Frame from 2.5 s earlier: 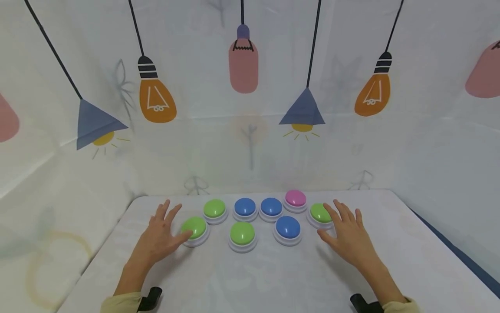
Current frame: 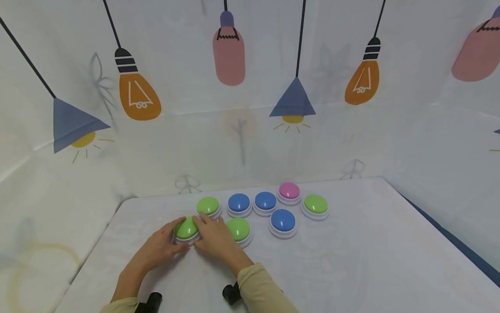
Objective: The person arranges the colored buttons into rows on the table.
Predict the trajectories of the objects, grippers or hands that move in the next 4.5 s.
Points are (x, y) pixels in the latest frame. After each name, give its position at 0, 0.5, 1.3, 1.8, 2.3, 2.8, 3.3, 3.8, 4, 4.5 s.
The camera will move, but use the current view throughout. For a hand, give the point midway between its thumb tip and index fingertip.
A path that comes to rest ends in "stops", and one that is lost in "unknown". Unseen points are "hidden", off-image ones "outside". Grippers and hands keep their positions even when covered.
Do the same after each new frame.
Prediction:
green button with white base: (187, 230) (187, 230) (190, 231) (194, 231) (198, 242) stops
left hand: (185, 235) (184, 234) (186, 235) (192, 235) (196, 246) (197, 248) (197, 249) (196, 245) (197, 244) (206, 238)
right hand: (192, 233) (192, 232) (192, 233) (196, 233) (200, 244) (201, 246) (202, 247) (201, 246) (201, 247) (210, 240)

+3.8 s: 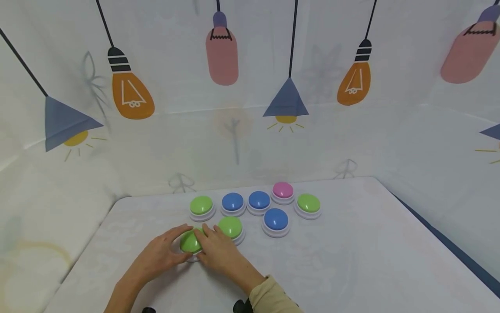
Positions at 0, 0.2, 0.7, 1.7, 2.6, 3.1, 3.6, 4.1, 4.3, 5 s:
green button with white base: (230, 230) (230, 230) (230, 230) (230, 231) (230, 230) (230, 239) stops
left hand: (189, 244) (190, 243) (199, 237) (227, 236) (227, 236) (228, 245) (228, 246) (228, 245) (230, 244) (251, 234)
right hand: (194, 245) (194, 245) (203, 239) (233, 233) (233, 234) (233, 243) (232, 243) (235, 238) (243, 230) (268, 225)

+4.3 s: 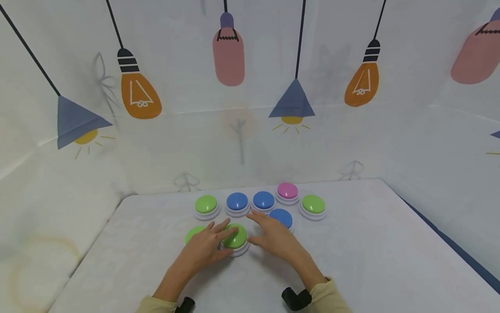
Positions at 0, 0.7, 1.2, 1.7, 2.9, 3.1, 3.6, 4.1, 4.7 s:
blue button with white base: (281, 220) (281, 220) (281, 220) (282, 223) (279, 226) (277, 231) (272, 238) stops
left hand: (234, 243) (255, 234) (275, 229) (281, 230) (279, 235) (277, 240) (273, 248) stops
right hand: (247, 230) (273, 226) (285, 226) (286, 227) (283, 230) (281, 234) (278, 243) stops

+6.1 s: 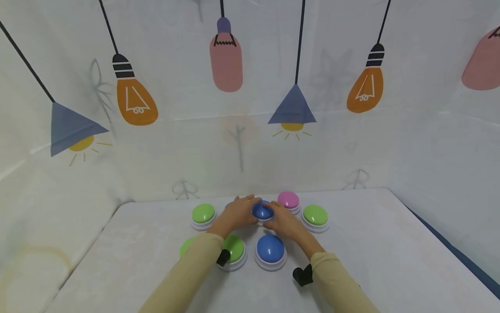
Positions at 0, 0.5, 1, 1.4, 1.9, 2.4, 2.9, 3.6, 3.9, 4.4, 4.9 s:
blue button with white base: (263, 211) (264, 212) (264, 212) (264, 212) (265, 212) (268, 210) (275, 212) (298, 231) (308, 242) (307, 254) (307, 257)
left hand: (260, 213) (261, 214) (260, 213) (260, 214) (263, 213) (267, 214) (274, 219) (298, 238) (307, 249) (306, 267) (307, 275)
right hand: (264, 217) (265, 217) (265, 216) (265, 216) (268, 213) (272, 214) (280, 217) (305, 237) (313, 248) (313, 259) (312, 262)

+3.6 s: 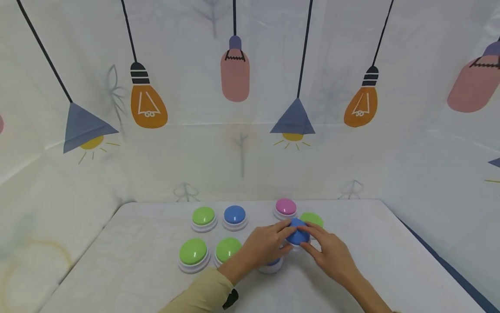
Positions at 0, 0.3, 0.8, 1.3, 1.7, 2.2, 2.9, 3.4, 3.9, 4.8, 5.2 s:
blue button with white base: (297, 234) (306, 244) (305, 256) stops
left hand: (296, 241) (304, 252) (303, 269) (304, 277) (305, 277) (300, 273) (250, 222) (233, 223) stops
right hand: (303, 240) (310, 250) (310, 261) (309, 264) (309, 264) (302, 261) (256, 219) (242, 218) (237, 219) stops

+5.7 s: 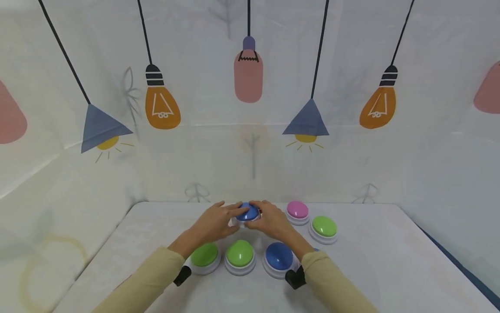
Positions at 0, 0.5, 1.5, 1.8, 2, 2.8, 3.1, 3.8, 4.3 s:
blue button with white base: (247, 214) (242, 225) (202, 279) (195, 289) stops
left hand: (244, 221) (237, 237) (196, 296) (192, 307) (192, 312) (191, 309) (185, 290) (181, 232) (202, 217)
right hand: (248, 216) (243, 227) (200, 284) (193, 294) (194, 298) (196, 297) (198, 286) (222, 225) (218, 217)

